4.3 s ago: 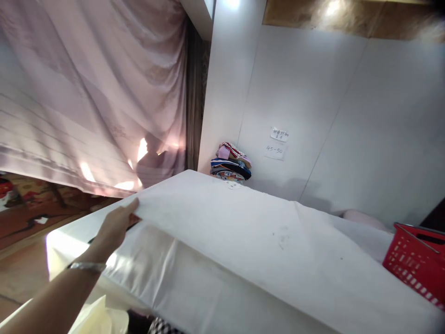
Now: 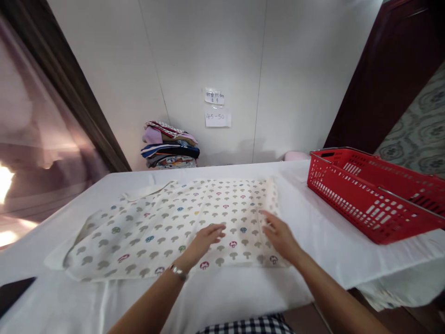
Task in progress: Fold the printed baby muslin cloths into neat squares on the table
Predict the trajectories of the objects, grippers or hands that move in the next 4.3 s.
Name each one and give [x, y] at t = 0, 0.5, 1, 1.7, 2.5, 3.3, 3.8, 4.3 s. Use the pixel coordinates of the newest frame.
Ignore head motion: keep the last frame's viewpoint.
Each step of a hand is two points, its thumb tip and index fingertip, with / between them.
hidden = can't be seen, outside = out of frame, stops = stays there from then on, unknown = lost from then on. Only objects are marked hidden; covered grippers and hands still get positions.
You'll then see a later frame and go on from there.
white mushroom-print muslin cloth: [184, 227] [189, 227] [172, 230] [182, 223] [181, 220] [180, 221] [176, 221] [180, 220]
left hand: [218, 229]/[223, 227] [176, 207]/[187, 204] unknown

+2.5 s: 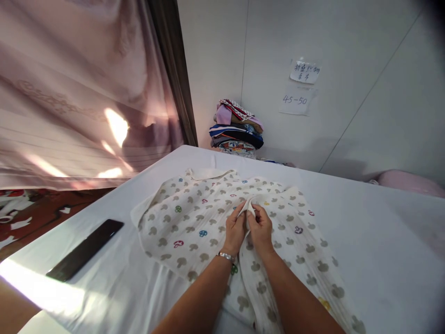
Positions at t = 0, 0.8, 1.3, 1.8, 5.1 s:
white mushroom-print muslin cloth: [240, 227] [241, 231] [236, 227] [241, 230] [300, 288]
left hand: [244, 213]/[245, 203] [249, 217]/[248, 202] [245, 213]/[245, 201] [251, 217]/[255, 205] [281, 226]/[280, 228]

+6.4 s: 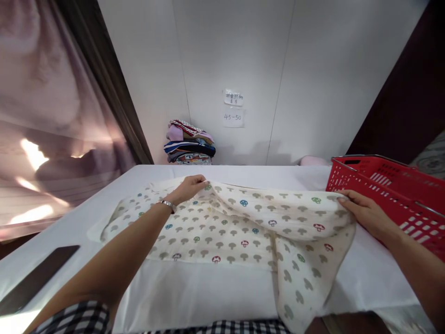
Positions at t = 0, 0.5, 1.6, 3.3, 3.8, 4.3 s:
white mushroom-print muslin cloth: [236, 225] [242, 228] [227, 235] [247, 238] [239, 235] [230, 214]
left hand: [209, 183]/[206, 188] [217, 197]/[221, 193] [211, 212]/[214, 209] [202, 213]/[208, 209] [194, 205]/[189, 207] [193, 161]/[187, 163]
right hand: [338, 200]/[334, 196] [366, 191]/[366, 189] [359, 207]/[348, 202] unknown

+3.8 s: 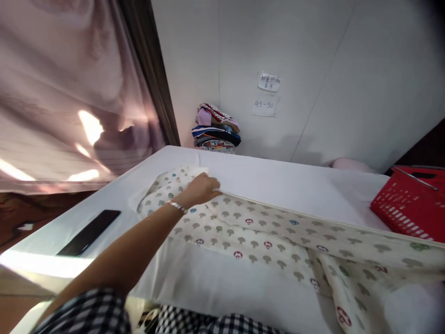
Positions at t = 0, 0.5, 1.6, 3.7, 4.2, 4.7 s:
white mushroom-print muslin cloth: [268, 235] [257, 210] [272, 198] [256, 219] [283, 227] [274, 229]
left hand: [222, 194]/[216, 194] [224, 148]/[217, 148] [237, 220]/[234, 223] unknown

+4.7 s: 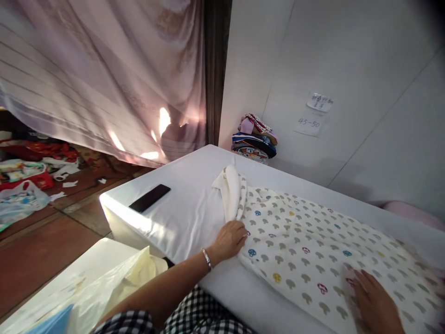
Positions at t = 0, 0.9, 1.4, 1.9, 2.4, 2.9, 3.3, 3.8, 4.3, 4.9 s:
white mushroom-print muslin cloth: [306, 250] [283, 229] [266, 224] [268, 224] [264, 224] [263, 220] [267, 226] [272, 221] [258, 218] [240, 220]
left hand: [246, 237]/[246, 237] [218, 197]/[219, 193] [190, 182]/[191, 179] [185, 182]/[188, 179] [184, 181]/[186, 181] [186, 182]/[190, 181] [187, 182]/[191, 181] [189, 182]/[192, 181] [199, 181]/[201, 182] [172, 193]/[178, 195]
right hand: [354, 283]/[347, 274] [222, 188]/[229, 182] [227, 185]/[227, 181] [232, 174]/[235, 176] [247, 172]/[248, 171] [214, 183]/[214, 184] [233, 176]/[233, 176] [219, 201]/[221, 192] [209, 176]/[209, 177] [180, 199]/[176, 193]

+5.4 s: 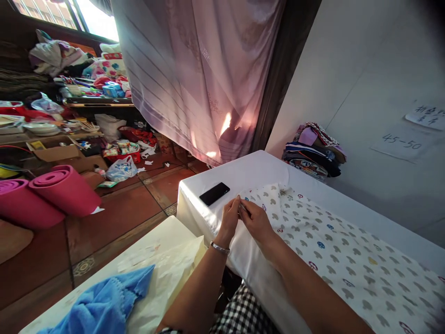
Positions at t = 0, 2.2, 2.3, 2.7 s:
white mushroom-print muslin cloth: [330, 255] [314, 239] [320, 253] [369, 292]
left hand: [241, 197]/[242, 207] [243, 238]/[250, 230] [244, 237]/[251, 229] [246, 235]/[253, 229]
right hand: [243, 209]/[236, 201] [312, 183]/[310, 175] [323, 202]/[322, 197] [332, 242]/[327, 238]

